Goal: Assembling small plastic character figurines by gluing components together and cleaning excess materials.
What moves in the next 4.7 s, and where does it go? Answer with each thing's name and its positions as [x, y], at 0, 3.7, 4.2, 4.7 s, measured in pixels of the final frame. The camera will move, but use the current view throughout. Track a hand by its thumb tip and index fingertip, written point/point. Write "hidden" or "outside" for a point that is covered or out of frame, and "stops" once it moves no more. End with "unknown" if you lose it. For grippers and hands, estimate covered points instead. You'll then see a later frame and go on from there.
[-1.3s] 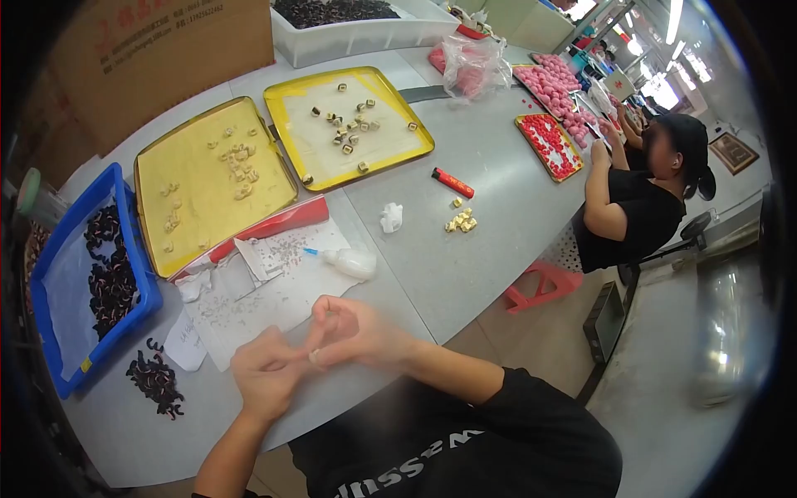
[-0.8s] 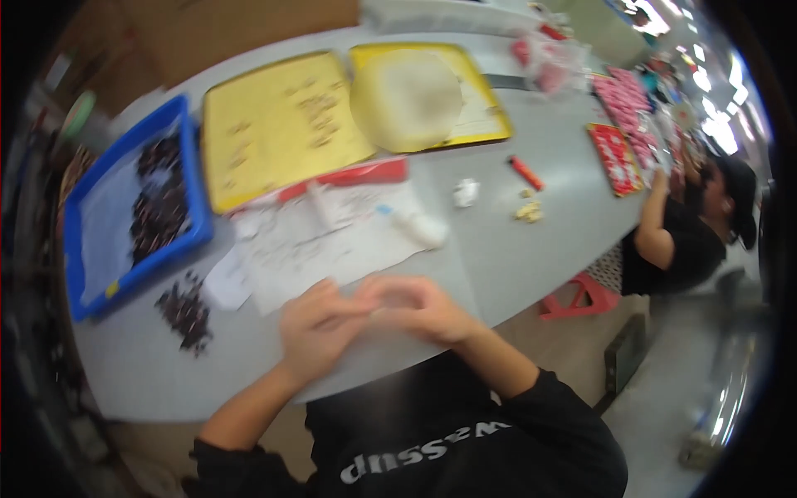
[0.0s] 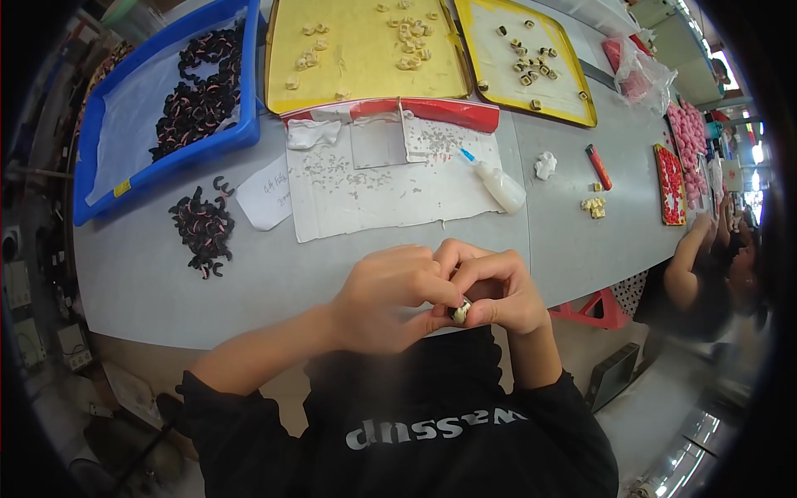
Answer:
small cream and black figurine head piece: [460, 312] [401, 220] stops
left hand: [456, 312]/[457, 301] [401, 240]/[390, 209] unknown

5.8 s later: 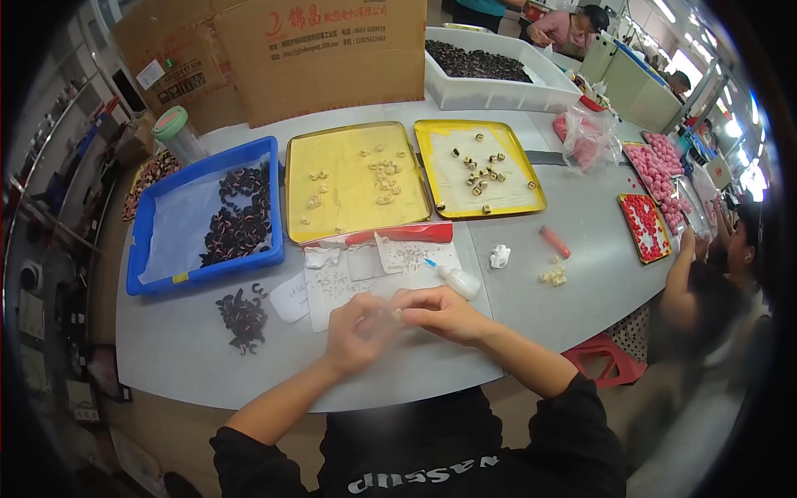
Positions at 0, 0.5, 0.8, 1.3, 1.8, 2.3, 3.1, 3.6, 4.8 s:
small cream and black figurine head piece: [396, 315] [402, 331] [405, 332] [397, 322] [398, 328] [396, 334] [388, 328] [389, 332] [385, 337]
left hand: [400, 325]/[387, 309] [406, 341]/[398, 322] [409, 341]/[403, 323] [400, 331]/[390, 312] [398, 338]/[392, 318] [396, 341]/[390, 323] [396, 335]/[385, 319] [395, 339]/[388, 323] [389, 340]/[378, 326]
right hand: [405, 319]/[391, 319] [406, 335]/[397, 340] [410, 334]/[402, 342] [405, 324]/[385, 324] [408, 332]/[394, 339] [408, 339]/[393, 346] [398, 331]/[383, 336] [399, 336]/[391, 345] [398, 339]/[386, 344]

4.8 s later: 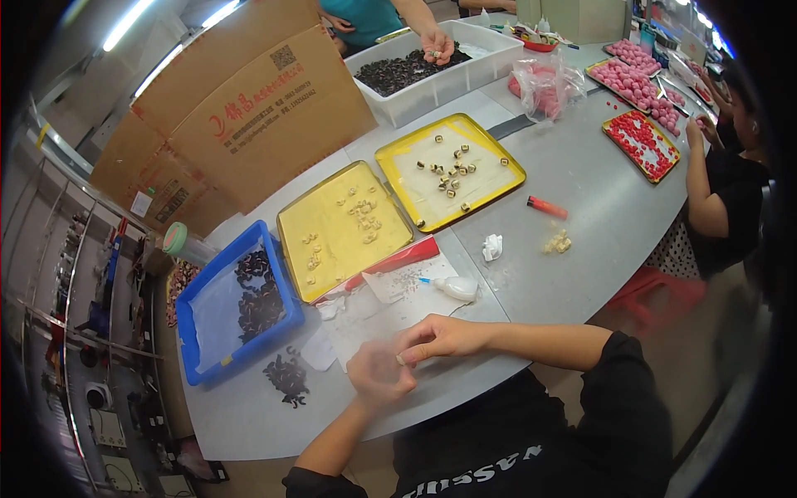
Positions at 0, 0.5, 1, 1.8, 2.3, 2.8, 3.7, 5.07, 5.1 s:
small cream and black figurine head piece: [400, 360] [408, 349] [416, 340] [416, 339] [416, 339] [421, 339] [422, 331] stops
pink-haired figurine with teal body: hidden hidden hidden hidden hidden hidden [445, 235] [441, 289] [442, 289]
left hand: [408, 361]/[391, 353] [400, 360]/[385, 352] [415, 348]/[409, 336] [414, 347]/[411, 336] [413, 353]/[413, 339] [416, 354]/[416, 340] [416, 345]/[417, 331] stops
right hand: [407, 360]/[402, 366] [410, 352]/[404, 352] [497, 220]/[488, 211] [458, 246]/[444, 227] [474, 74]/[475, 69] [463, 49]/[477, 47] [458, 229]/[439, 231] [451, 257]/[436, 296] [451, 257]/[437, 296]

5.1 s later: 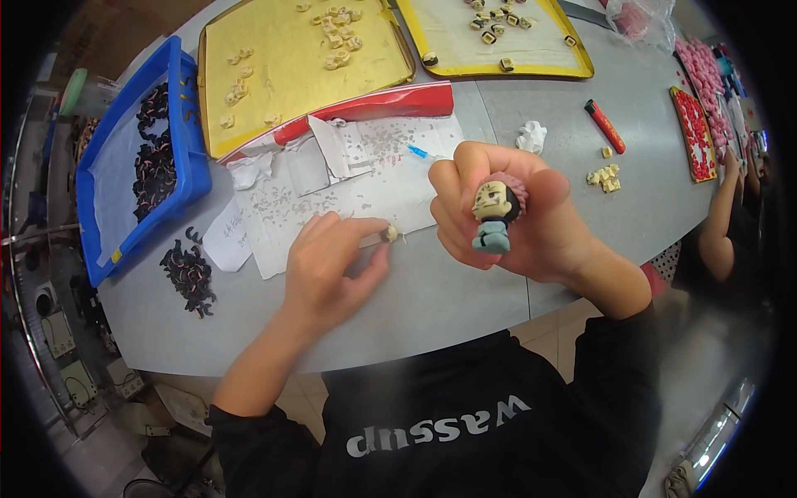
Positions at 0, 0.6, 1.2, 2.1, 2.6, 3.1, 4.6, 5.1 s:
pink-haired figurine with teal body: [497, 214] [474, 301] [440, 278] [446, 278] [409, 267] [399, 270] hidden hidden
left hand: [374, 251]/[380, 231] [378, 251]/[384, 234] [383, 251]/[384, 233] [383, 253]/[383, 231] [410, 301]/[379, 266] [395, 295]/[378, 287] [353, 225]/[363, 214] [343, 212]/[352, 185]
right hand: [563, 163]/[467, 212] [501, 320]/[462, 283] [473, 309]/[410, 257] [457, 306]/[439, 257] [448, 310]/[410, 242] [410, 290]/[391, 254] [419, 244]/[387, 212] [638, 150]/[644, 135]

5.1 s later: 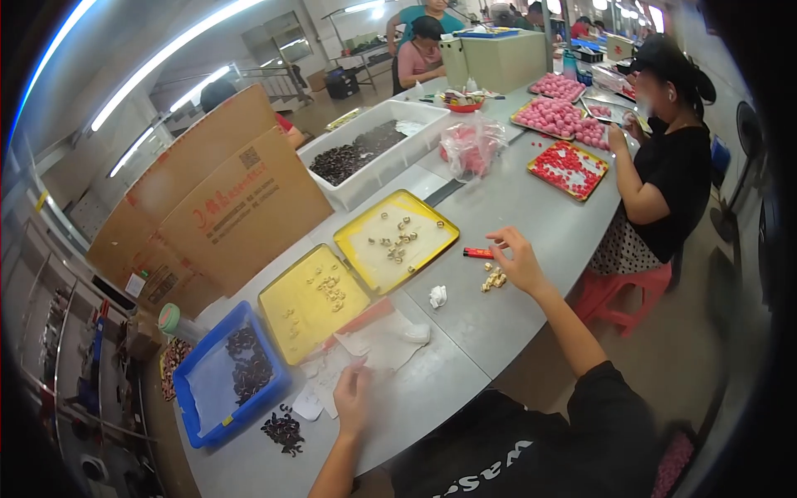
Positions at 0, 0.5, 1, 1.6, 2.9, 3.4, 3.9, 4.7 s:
pink-haired figurine with teal body: hidden hidden hidden [350, 374] [334, 360] [340, 362] [351, 365] [377, 372]
glue bottle with blue needle tip: [411, 332] [411, 332] [411, 332] [418, 334] [398, 320] [400, 320] [403, 313] [414, 306]
left hand: [363, 373]/[364, 361] [343, 372]/[338, 357] [340, 370]/[337, 358] [357, 374]/[359, 368] [338, 368]/[342, 356] [348, 369]/[337, 356] [357, 372]/[348, 359] [371, 375]/[377, 363]
right hand: [494, 250]/[490, 240] [480, 264]/[475, 255] [457, 298]/[451, 286] [427, 343]/[415, 326] [399, 310]/[392, 318] [401, 310]/[392, 317] [405, 304]/[392, 311] [418, 291]/[405, 301]

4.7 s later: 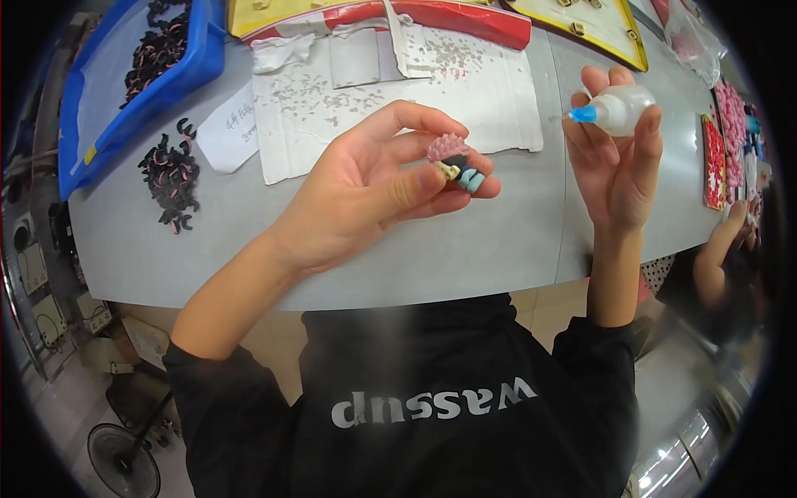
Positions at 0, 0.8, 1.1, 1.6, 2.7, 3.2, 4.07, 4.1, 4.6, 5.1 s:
pink-haired figurine with teal body: [453, 162] [427, 134] [449, 166] [462, 183] stops
glue bottle with blue needle tip: [619, 111] [628, 103] [618, 131] [609, 145] [601, 162] [602, 164] [604, 167] [604, 167] [612, 166] [608, 175]
left hand: [449, 170]/[456, 131] [417, 134]/[422, 98] [447, 187]/[451, 132] [455, 209]/[449, 159] [448, 210]/[458, 157] [449, 209]/[458, 152] [450, 209]/[456, 150] [450, 209]/[456, 150] [447, 210]/[453, 149] [447, 212]/[453, 156]
right hand: [668, 119]/[613, 85] [669, 108]/[622, 70] [671, 134]/[616, 77] [667, 171]/[612, 98] [649, 184]/[610, 98] unknown

